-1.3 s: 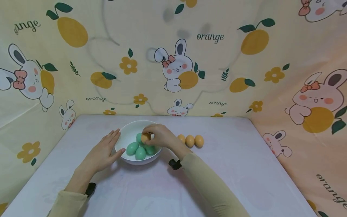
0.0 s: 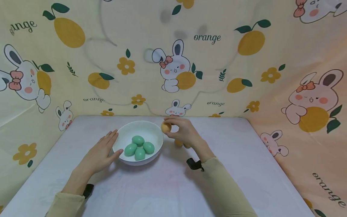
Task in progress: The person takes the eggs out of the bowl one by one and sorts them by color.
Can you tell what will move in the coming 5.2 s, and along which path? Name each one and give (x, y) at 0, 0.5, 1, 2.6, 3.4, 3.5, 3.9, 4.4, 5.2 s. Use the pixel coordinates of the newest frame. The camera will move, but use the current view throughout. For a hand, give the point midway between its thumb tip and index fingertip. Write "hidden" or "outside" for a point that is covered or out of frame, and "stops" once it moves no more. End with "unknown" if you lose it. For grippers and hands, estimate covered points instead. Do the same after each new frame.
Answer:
orange-brown egg: (166, 127) (176, 128) (187, 129) (207, 139) stops
right hand: (168, 128) (178, 129) (188, 130) (209, 137) (208, 140) (207, 140) (208, 139) (202, 133) (174, 133)

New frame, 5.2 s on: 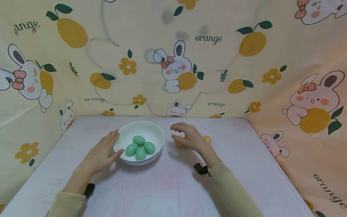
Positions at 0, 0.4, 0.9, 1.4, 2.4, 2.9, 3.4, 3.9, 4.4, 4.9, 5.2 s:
green egg: (139, 140) (139, 140) (139, 140) (139, 140) (139, 140) (138, 140) (140, 138) (146, 136) (156, 135) (167, 136) (174, 137)
right hand: (175, 133) (161, 135) (148, 137) (141, 139) (139, 141) (139, 141) (141, 140) (147, 138) (157, 136) (168, 136) (175, 138)

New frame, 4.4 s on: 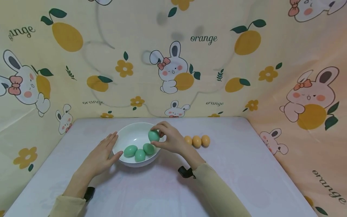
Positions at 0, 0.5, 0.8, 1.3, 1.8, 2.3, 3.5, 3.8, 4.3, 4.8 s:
green egg: (154, 136) (165, 137) (172, 138) (178, 149) (179, 155) (179, 159) stops
right hand: (155, 137) (166, 137) (173, 138) (179, 150) (180, 156) (180, 159) (180, 153) (173, 146) (158, 143) (150, 145)

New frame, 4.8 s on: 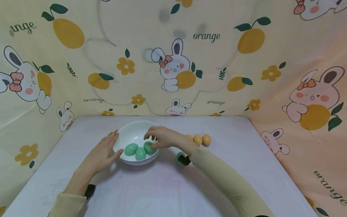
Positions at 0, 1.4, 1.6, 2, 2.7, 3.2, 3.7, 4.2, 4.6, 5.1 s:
green egg: (149, 147) (149, 148) (148, 147) (147, 146) (146, 141) (149, 138) (158, 137) (171, 137) (180, 140) (188, 146)
right hand: (151, 143) (151, 149) (150, 148) (149, 147) (147, 144) (151, 140) (160, 138) (173, 138) (181, 140) (190, 146)

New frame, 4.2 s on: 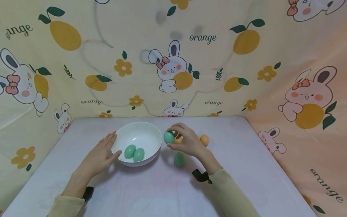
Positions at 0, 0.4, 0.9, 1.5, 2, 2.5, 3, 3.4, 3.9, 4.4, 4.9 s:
green egg: (169, 137) (177, 140) (185, 147) (189, 157) stops
right hand: (170, 139) (179, 141) (188, 146) (192, 157) (191, 160) (190, 161) (189, 152) (179, 141) (160, 140) (148, 144) (141, 150)

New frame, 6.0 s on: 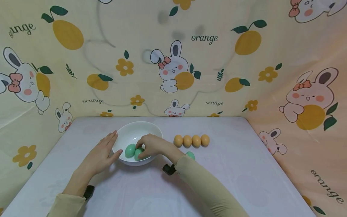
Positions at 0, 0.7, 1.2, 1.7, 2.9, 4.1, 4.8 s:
green egg: (139, 154) (139, 151) (140, 145) (149, 139) (186, 143) (201, 156) (200, 158)
right hand: (141, 154) (141, 151) (143, 145) (153, 139) (189, 144) (203, 158) (203, 159)

